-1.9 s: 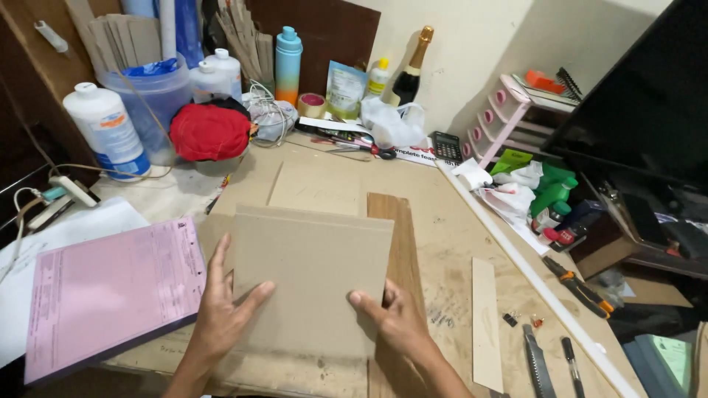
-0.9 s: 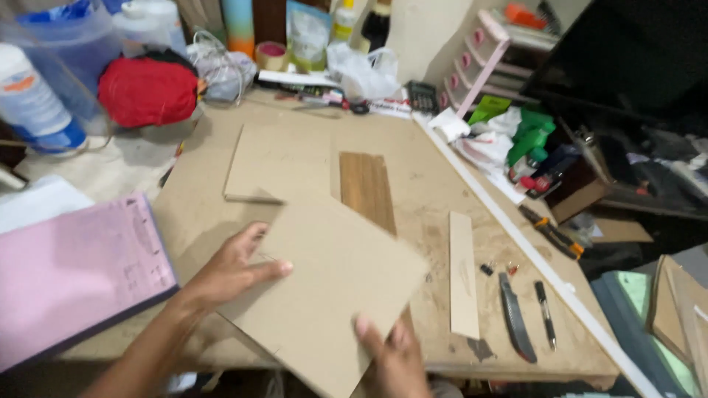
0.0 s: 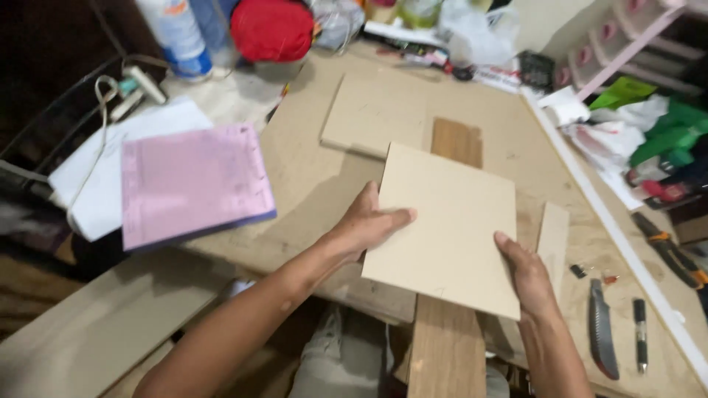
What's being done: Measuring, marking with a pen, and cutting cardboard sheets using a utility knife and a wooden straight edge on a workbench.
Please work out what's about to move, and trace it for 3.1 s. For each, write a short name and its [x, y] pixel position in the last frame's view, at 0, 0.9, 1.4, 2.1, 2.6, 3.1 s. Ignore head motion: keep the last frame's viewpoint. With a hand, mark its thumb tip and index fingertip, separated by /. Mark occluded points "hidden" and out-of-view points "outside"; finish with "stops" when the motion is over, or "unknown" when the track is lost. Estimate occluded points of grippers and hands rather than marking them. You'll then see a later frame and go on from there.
stack of square cardboard sheets: [445, 229] [433, 226] [389, 177] [383, 194] [411, 197] [417, 204]
left hand: [407, 217]/[386, 205] [402, 214]/[383, 199] [345, 186]/[336, 157] [331, 198]/[323, 172] [370, 186]/[335, 135] [372, 189]/[345, 144]
right hand: [493, 240]/[484, 251] [489, 231]/[481, 233] [436, 206]/[432, 197] [420, 217]/[429, 217] [455, 206]/[454, 201] [460, 212]/[458, 207]

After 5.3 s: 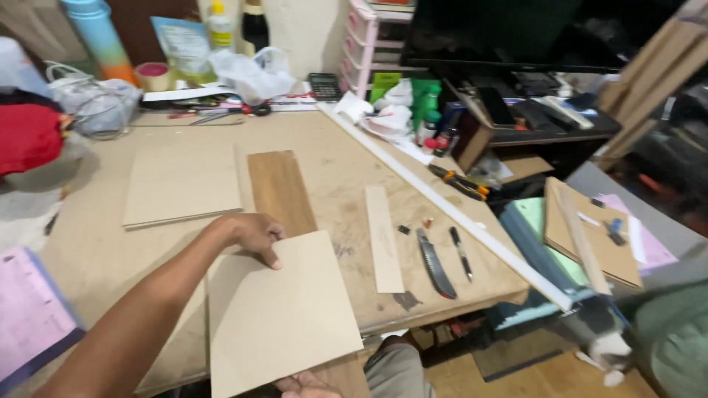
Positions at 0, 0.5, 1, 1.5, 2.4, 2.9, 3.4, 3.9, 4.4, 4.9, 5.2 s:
stack of square cardboard sheets: [281, 310] [263, 309] [266, 307] [260, 303] [262, 296] [264, 276] [261, 275] stops
black utility knife: [435, 265] [435, 265] [435, 265] [435, 265] [435, 265] [435, 265] [451, 251] [361, 268] [316, 236] [307, 226] [304, 225]
left hand: [279, 260]/[282, 244] [260, 266]/[262, 241] [261, 266]/[260, 243] [263, 265]/[261, 237] [296, 320]/[295, 262] [299, 296]/[295, 243] [301, 293]/[296, 238] stops

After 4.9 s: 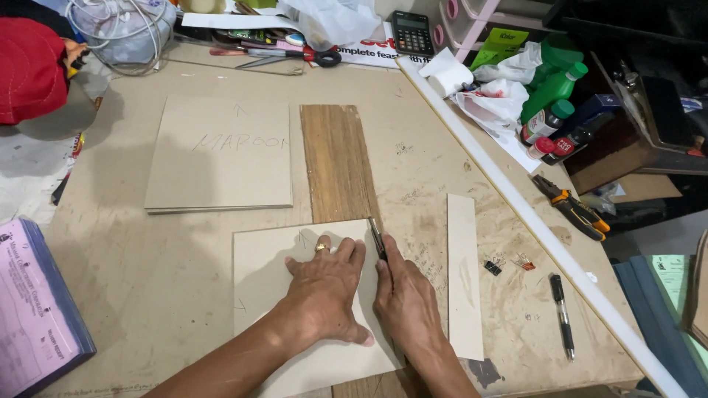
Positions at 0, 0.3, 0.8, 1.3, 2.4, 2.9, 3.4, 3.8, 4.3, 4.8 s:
black utility knife: [378, 243] [375, 241] [385, 290] [406, 384] [442, 324] [381, 243] [377, 241] [387, 281] [405, 389] [411, 304]
right hand: [382, 266]/[387, 231] [378, 263]/[383, 230] [389, 313]/[393, 278] outside/[414, 378] [438, 352]/[443, 306] [385, 268]/[389, 232] [381, 262]/[384, 230] [397, 307]/[390, 269] outside/[416, 395] [415, 349]/[420, 301]

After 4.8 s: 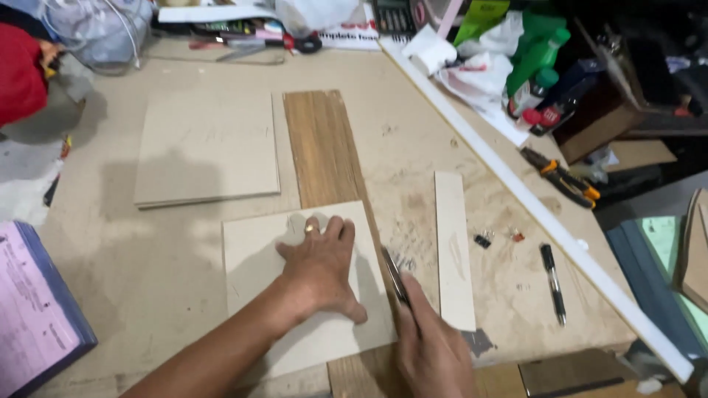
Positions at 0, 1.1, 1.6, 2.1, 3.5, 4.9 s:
black utility knife: [396, 280] [371, 258] [397, 357] [401, 320] [367, 241] [369, 223]
right hand: [403, 322]/[406, 277] [382, 279]/[376, 250] outside/[411, 361] [413, 357]/[412, 311] [375, 261]/[372, 238] [374, 247]/[375, 214]

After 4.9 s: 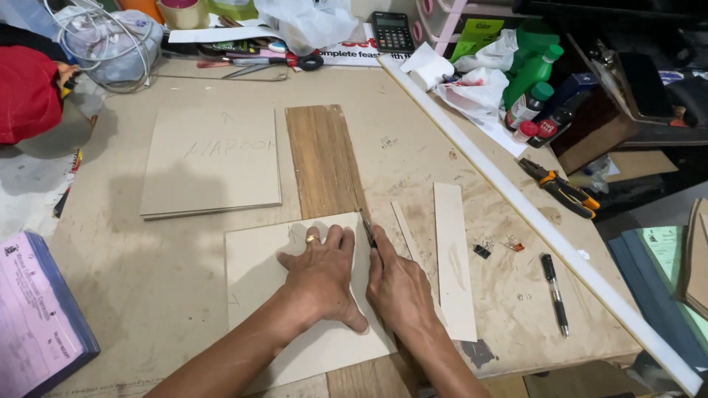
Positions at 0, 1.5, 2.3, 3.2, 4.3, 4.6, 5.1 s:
black utility knife: [368, 232] [417, 391] [362, 233] [402, 377] [365, 235] [361, 232] [370, 270]
left hand: [367, 335]/[348, 236] [368, 337]/[349, 236] [366, 336]/[348, 231] [366, 338]/[348, 238] [366, 338]/[348, 231] [367, 338]/[348, 229] [349, 333]/[348, 242]
right hand: [374, 256]/[374, 223] outside/[427, 391] [369, 257]/[370, 223] outside/[409, 387] [371, 259]/[372, 225] [366, 255]/[368, 222] [379, 290]/[375, 264]

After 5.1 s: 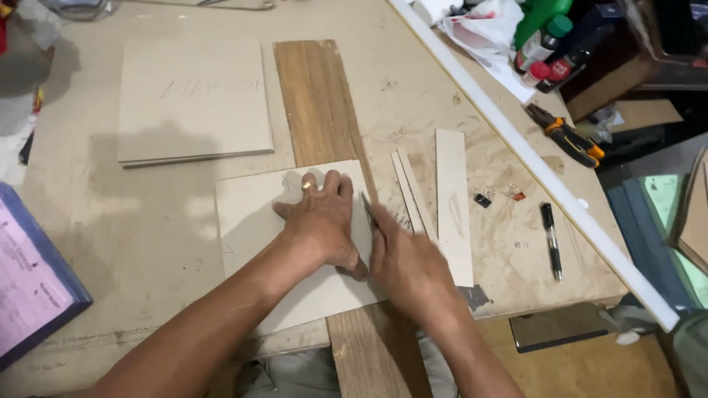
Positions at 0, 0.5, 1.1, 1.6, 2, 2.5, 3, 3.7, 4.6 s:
black utility knife: [370, 214] [398, 321] [376, 197] [362, 178] [373, 222] [398, 320] [378, 197] [364, 193] [425, 315]
left hand: [349, 276]/[345, 187] [368, 280]/[347, 191] [370, 282]/[348, 180] [369, 281]/[347, 175] [366, 283]/[347, 187] [369, 282]/[349, 188] [370, 286]/[347, 186] [359, 287]/[345, 191] [367, 286]/[347, 183]
right hand: [379, 234]/[374, 210] [400, 368]/[406, 318] [384, 228]/[386, 190] [367, 199]/[369, 168] [386, 246]/[377, 214] [404, 371]/[410, 321] [386, 224]/[385, 188] [374, 213]/[367, 192] [436, 334]/[436, 291]

